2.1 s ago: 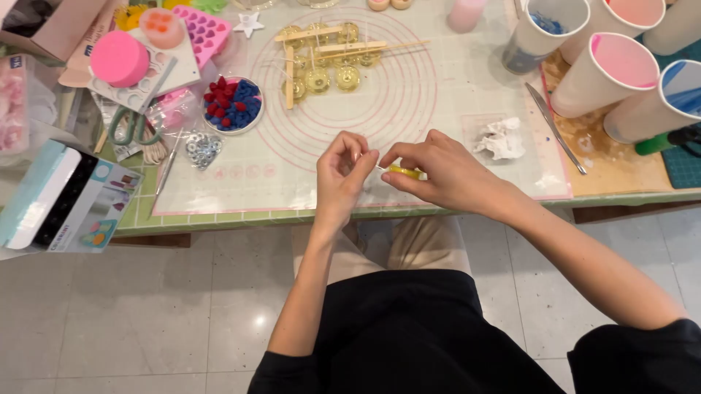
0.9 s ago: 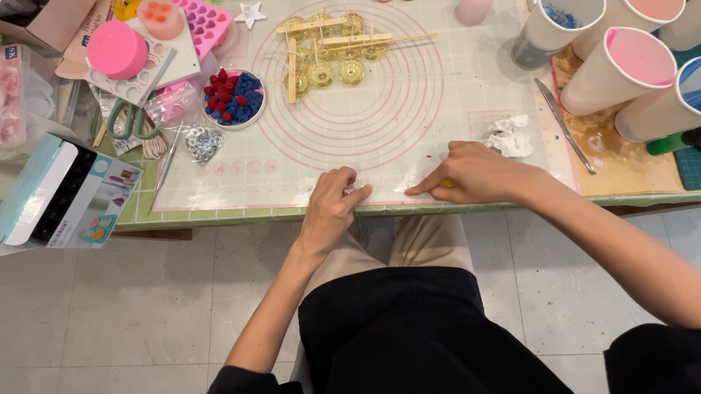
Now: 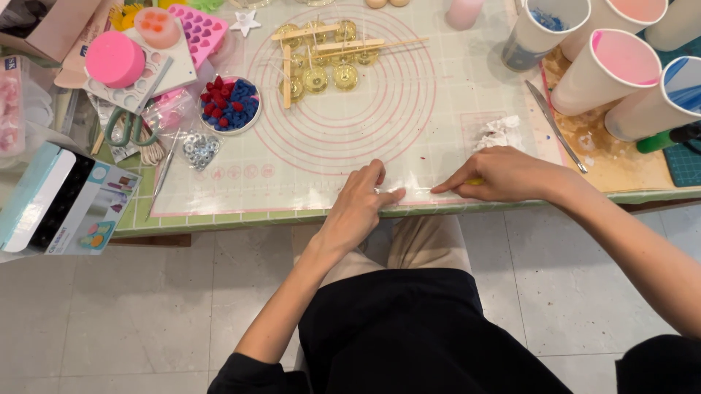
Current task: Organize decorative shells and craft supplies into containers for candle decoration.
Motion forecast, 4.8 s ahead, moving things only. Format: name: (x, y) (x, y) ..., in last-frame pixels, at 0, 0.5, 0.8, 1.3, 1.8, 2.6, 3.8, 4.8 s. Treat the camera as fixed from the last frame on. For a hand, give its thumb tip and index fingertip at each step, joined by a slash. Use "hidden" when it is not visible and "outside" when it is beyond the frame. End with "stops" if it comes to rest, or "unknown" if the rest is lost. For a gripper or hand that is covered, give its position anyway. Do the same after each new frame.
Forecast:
small yellowish tape roll: (475, 182) (462, 183) (456, 186) (446, 194) (465, 188) (492, 177) hidden hidden
left hand: (376, 206)/(403, 192) (351, 204)/(384, 194) (347, 207)/(377, 194) (348, 213)/(376, 200) (365, 206)/(394, 193) (384, 180)/(419, 166) (375, 161)/(411, 151) (421, 137)/(418, 133)
right hand: (464, 194)/(432, 191) (451, 194)/(418, 194) (444, 197)/(415, 197) (439, 205)/(402, 205) (457, 197)/(426, 197) (481, 184)/(450, 176) (466, 158)/(440, 158) (472, 126)/(450, 124)

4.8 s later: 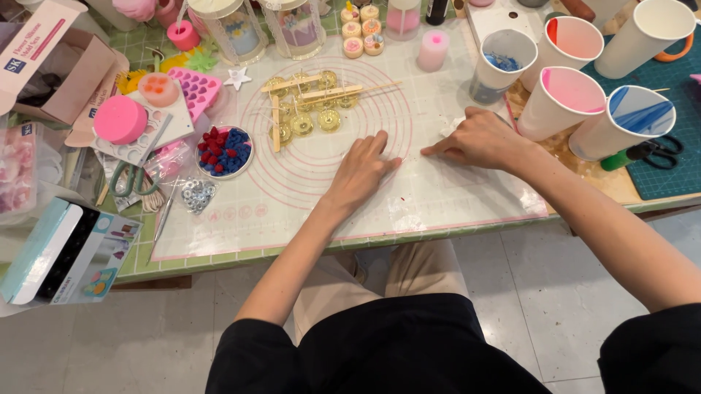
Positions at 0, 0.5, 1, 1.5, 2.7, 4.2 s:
small yellowish tape roll: hidden hidden hidden hidden (516, 169) (418, 213)
left hand: (396, 167)/(394, 163) (398, 156)/(391, 154) (387, 154)/(395, 150) (408, 154)/(411, 151) (406, 144)/(427, 130) (375, 201)/(374, 186)
right hand: (443, 154)/(424, 154) (444, 152)/(427, 149) (442, 154)/(426, 151) (461, 149)/(443, 146) (492, 169)/(475, 150) (414, 216)/(404, 195)

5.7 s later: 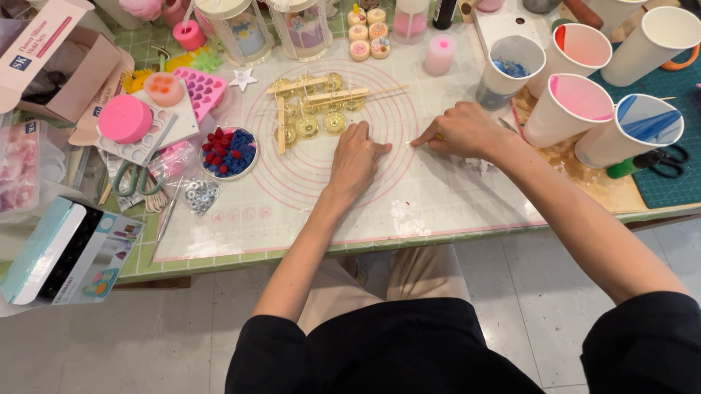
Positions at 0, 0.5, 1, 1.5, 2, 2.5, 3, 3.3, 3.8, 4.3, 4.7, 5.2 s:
small yellowish tape roll: hidden (456, 148) hidden hidden hidden hidden hidden hidden (471, 171) (411, 184) (442, 179) (469, 175)
left hand: (375, 153)/(389, 143) (383, 163)/(402, 155) (399, 166)/(414, 160) (396, 159)/(420, 158) (400, 173)/(421, 172) (394, 179)/(415, 177) (383, 185)/(404, 180) (373, 188)/(391, 182) (358, 165)/(351, 183) (332, 147)/(342, 142) (364, 172)/(368, 167) (354, 191)/(388, 183)
right hand: (434, 144)/(417, 144) (450, 156)/(432, 154) (456, 177)/(439, 174) (470, 189)/(443, 178) (464, 196)/(442, 186) (457, 200)/(437, 196) (454, 189)/(431, 185) (439, 192)/(421, 187) (451, 172)/(433, 158) (388, 192)/(386, 175) (423, 192)/(406, 179) (448, 187)/(428, 179)

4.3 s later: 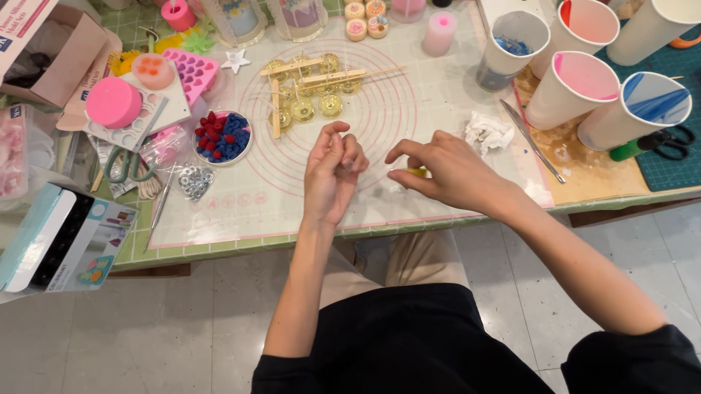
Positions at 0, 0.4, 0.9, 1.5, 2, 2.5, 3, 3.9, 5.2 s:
small yellowish tape roll: (417, 172) (449, 166) (473, 163) hidden hidden hidden hidden hidden hidden
left hand: (336, 135)/(346, 129) (369, 160)/(372, 155) (358, 180)/(393, 171) (362, 190)/(392, 178) (364, 188)/(389, 177) (361, 201)/(382, 190) (365, 207)/(388, 196) (325, 219)/(353, 206) (341, 197)/(353, 182)
right hand: (394, 180)/(392, 163) (429, 180)/(411, 167) (454, 175)/(434, 166) (448, 177)/(429, 175) (437, 176)/(424, 174) (437, 187)/(418, 185) (448, 188)/(426, 187) (428, 198)/(392, 197) (419, 184)/(392, 180)

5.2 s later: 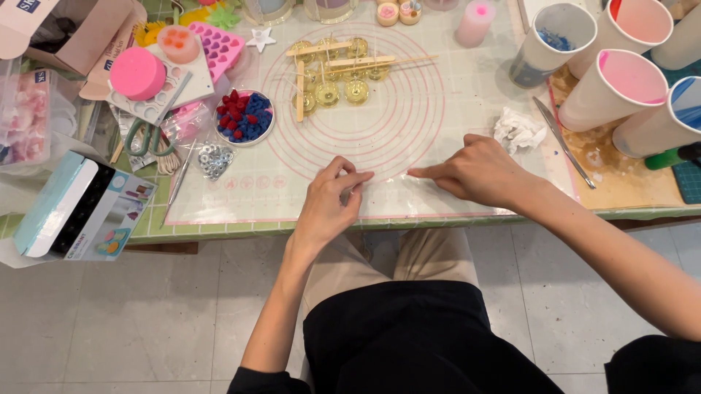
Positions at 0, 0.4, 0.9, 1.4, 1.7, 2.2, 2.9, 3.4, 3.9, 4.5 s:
small yellowish tape roll: hidden (449, 170) (470, 206) (524, 192) (515, 193) stops
black-handled scissors: (693, 154) (693, 154) (693, 154) (693, 154) (697, 157) outside (535, 214) (554, 217) outside outside
crumpled white tissue: (517, 130) (517, 130) (517, 130) (517, 130) (517, 130) (517, 130) (517, 130) (524, 136) (460, 86) (456, 78)
left hand: (358, 188)/(371, 174) (404, 147)/(379, 163) (471, 139)/(476, 136) (546, 192)/(541, 188) (530, 189)/(527, 187) (525, 181)/(524, 182) (532, 189)/(527, 185) (534, 136)/(519, 89) (458, 89)/(458, 85) (447, 83)/(449, 80)
right hand: (437, 181)/(410, 174) (437, 175)/(433, 162) (482, 206)/(492, 204) (574, 207)/(578, 194) outside outside (573, 203)/(520, 244) (608, 210)/(554, 254) (686, 214)/outside outside

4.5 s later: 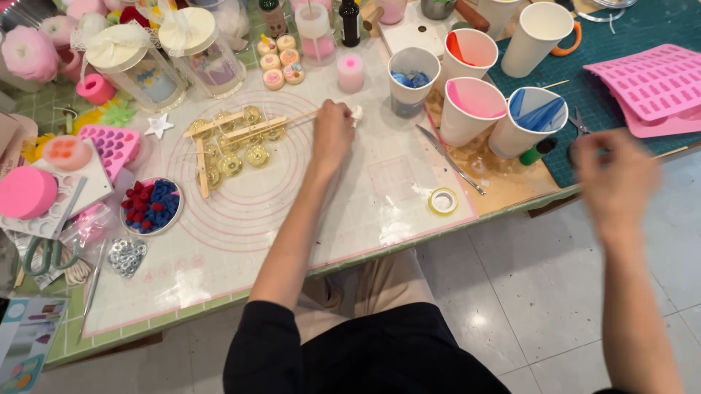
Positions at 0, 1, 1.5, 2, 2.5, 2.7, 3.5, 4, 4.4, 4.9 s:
small yellowish tape roll: (442, 201) (501, 229) (502, 241) (511, 251) (517, 238) (502, 237) (568, 120) (585, 88) stops
crumpled white tissue: (356, 114) (381, 173) (394, 205) (380, 210) (412, 223) (411, 206) (521, 82) outside outside outside
left hand: (349, 120)/(350, 117) (407, 195)/(421, 179) (389, 205)/(392, 197) (375, 208)/(376, 198) (406, 217)/(405, 206) (410, 217)/(410, 202) (553, 28)/(539, 24) outside outside outside
right hand: (584, 148)/(590, 151) (525, 181)/(493, 186) (518, 198)/(499, 208) (519, 211)/(503, 219) (520, 202)/(502, 212) (510, 203)/(491, 212) (582, 109)/(589, 78) outside outside outside

